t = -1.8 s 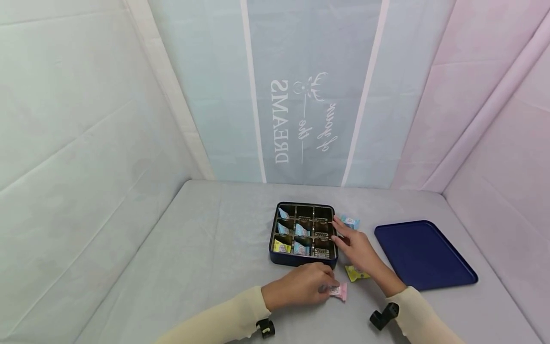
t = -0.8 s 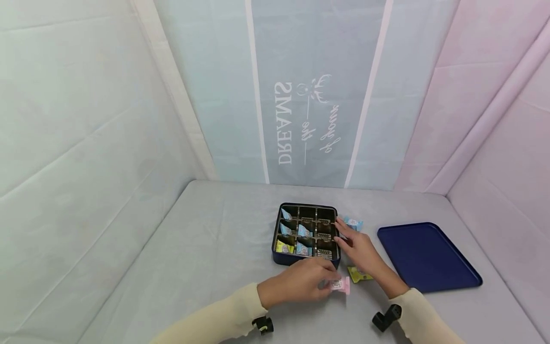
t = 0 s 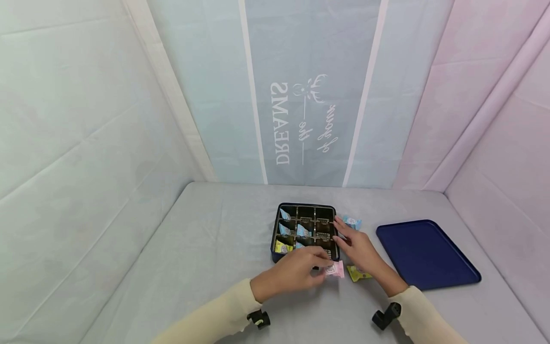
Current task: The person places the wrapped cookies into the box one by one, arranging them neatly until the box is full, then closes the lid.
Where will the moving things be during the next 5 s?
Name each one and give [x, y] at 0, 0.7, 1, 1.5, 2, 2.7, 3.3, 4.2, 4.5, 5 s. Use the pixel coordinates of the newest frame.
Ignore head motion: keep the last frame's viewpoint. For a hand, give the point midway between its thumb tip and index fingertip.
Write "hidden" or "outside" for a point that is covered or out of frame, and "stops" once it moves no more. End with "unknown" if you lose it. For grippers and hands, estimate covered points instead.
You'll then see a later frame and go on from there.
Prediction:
pink wrapped cookie: [334, 269] [327, 256] [324, 251] [318, 242] [315, 234] [305, 224] [303, 215] stops
left hand: [336, 272] [329, 258] [326, 254] [320, 245] [317, 238] [306, 227] [306, 217] [309, 215] stops

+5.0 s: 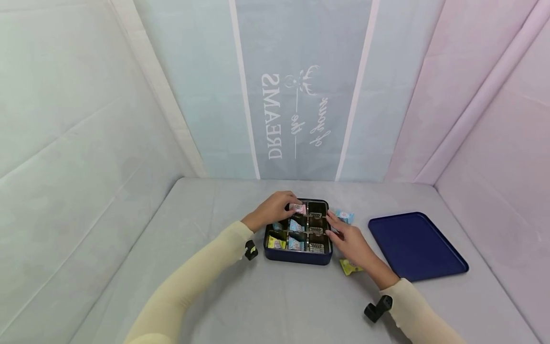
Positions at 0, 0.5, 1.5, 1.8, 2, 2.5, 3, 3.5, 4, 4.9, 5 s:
left hand: [304, 209] [307, 210] [304, 209] [294, 202] [289, 200] [271, 202] [273, 212] stops

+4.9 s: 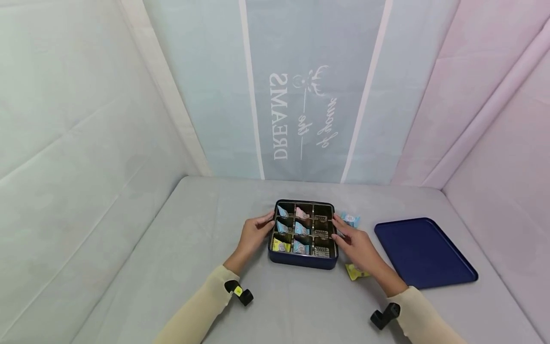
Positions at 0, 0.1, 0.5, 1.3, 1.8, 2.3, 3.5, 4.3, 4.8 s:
right hand: [337, 229] [337, 230] [338, 230] [338, 231] [352, 222] [354, 215] [357, 220] [357, 223] [355, 218]

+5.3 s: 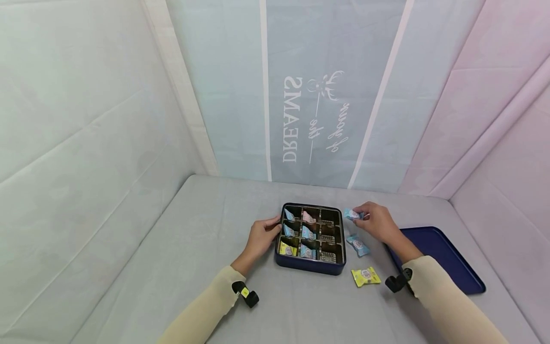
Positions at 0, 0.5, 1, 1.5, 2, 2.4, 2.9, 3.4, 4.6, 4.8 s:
light blue wrapped cookie: [353, 214] [347, 211] [341, 213] [336, 216] [334, 216] [332, 217] [331, 217] [330, 218] stops
right hand: [360, 218] [354, 215] [346, 216] [341, 218] [339, 218] [337, 220] [335, 220] [332, 219] [340, 221] [342, 223]

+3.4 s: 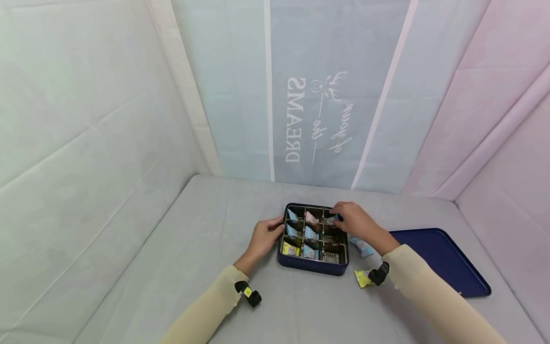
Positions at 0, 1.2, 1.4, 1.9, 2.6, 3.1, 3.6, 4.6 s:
right hand: [336, 220] [343, 222] [345, 223] [352, 228] [362, 237] [367, 242] [371, 248] [365, 252]

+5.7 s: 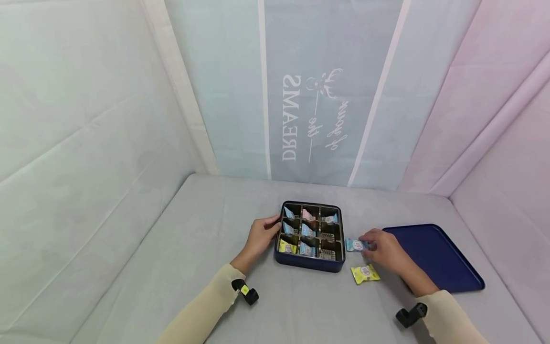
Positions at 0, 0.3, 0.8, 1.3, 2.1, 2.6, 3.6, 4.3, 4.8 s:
light blue wrapped cookie: [357, 246] [356, 245] [355, 244] [356, 238] [359, 233] [358, 231] [347, 228] [339, 229] [336, 229]
right hand: [367, 250] [368, 249] [367, 248] [369, 242] [371, 238] [370, 235] [358, 233] [349, 233] [345, 232]

